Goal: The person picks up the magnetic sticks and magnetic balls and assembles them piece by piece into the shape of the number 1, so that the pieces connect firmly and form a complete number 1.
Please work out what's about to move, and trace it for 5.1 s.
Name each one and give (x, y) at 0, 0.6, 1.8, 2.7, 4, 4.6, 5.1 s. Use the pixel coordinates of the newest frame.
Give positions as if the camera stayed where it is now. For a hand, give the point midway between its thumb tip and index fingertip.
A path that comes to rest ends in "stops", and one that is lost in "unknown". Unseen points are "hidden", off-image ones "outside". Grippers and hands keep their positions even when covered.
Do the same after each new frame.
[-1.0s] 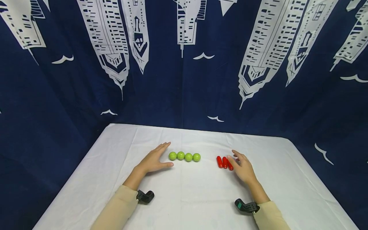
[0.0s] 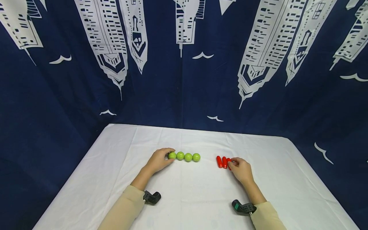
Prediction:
green magnetic ball: (172, 156) (171, 156) (176, 157) (179, 158) (184, 159) stops
red magnetic stick: (229, 164) (230, 163) (224, 166) (206, 168) (189, 172) (187, 173) (185, 172)
left hand: (179, 155) (178, 156) (181, 157) (184, 158) (189, 159) stops
right hand: (235, 162) (235, 165) (229, 163) (211, 166) (193, 171) (191, 171) (189, 171)

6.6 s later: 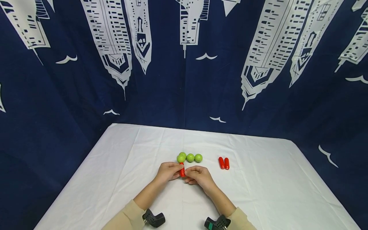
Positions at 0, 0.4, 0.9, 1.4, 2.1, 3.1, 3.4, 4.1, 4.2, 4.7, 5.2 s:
green magnetic ball: (181, 158) (176, 153) stops
green magnetic ball: (183, 154) (183, 154) (183, 154) (183, 154) (183, 154) (182, 156) (182, 155) (185, 152) (185, 153) (185, 159) (181, 165)
red magnetic stick: (182, 170) (177, 165) stops
left hand: (187, 167) (181, 162) stops
right hand: (189, 171) (191, 172) (196, 163) (196, 152) (190, 149) (185, 156) (186, 155) (188, 152) (188, 153) (188, 158) (186, 165)

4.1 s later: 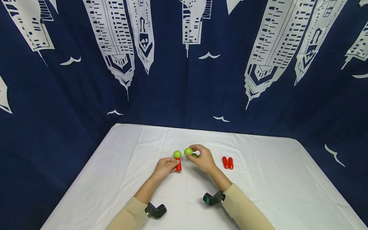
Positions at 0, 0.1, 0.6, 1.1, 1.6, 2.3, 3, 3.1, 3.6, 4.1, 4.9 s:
green magnetic ball: (188, 152) (188, 153) (188, 159) (185, 165) (182, 172) (180, 175) (181, 174) (181, 174) (182, 173) stops
left hand: (183, 162) (183, 162) (183, 162) (182, 162) (183, 161) (182, 162) (184, 163) (184, 164) (183, 168) (187, 174) (188, 170)
right hand: (191, 152) (192, 152) (191, 158) (189, 164) (186, 172) (184, 177) (185, 175) (185, 175) (186, 174) stops

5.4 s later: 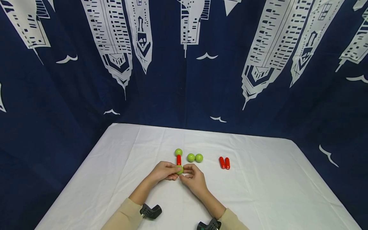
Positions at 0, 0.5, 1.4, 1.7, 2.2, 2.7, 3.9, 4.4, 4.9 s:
right hand: (185, 171) (194, 172) (218, 166) (224, 161) (233, 156) (232, 159) (232, 163) (233, 161) (227, 163)

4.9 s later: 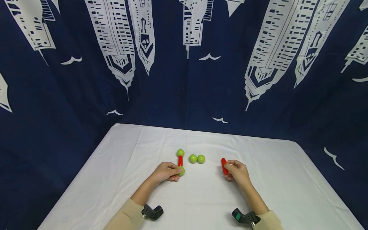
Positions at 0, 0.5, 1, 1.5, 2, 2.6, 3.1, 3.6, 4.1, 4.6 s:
red magnetic stick: (225, 168) (213, 171) (203, 175) (193, 177) (184, 182) (181, 183) stops
right hand: (229, 164) (217, 168) (207, 171) (197, 174) (188, 178) (186, 180) stops

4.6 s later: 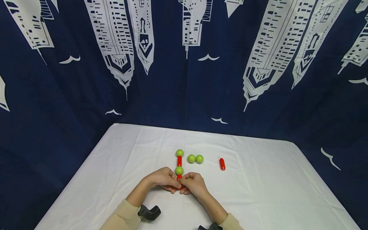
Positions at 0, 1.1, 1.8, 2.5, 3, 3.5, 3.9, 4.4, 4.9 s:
green magnetic ball: (180, 153) (178, 150) (180, 146) stops
green magnetic ball: (179, 171) (178, 167) (179, 162) stops
red magnetic stick: (179, 162) (178, 157) (179, 153) stops
red magnetic stick: (179, 181) (178, 175) (178, 170) stops
left hand: (182, 187) (183, 181) (183, 174) stops
right hand: (183, 180) (185, 177) (190, 171) (199, 149) (197, 149) (194, 156) (193, 158) (194, 157) (196, 153)

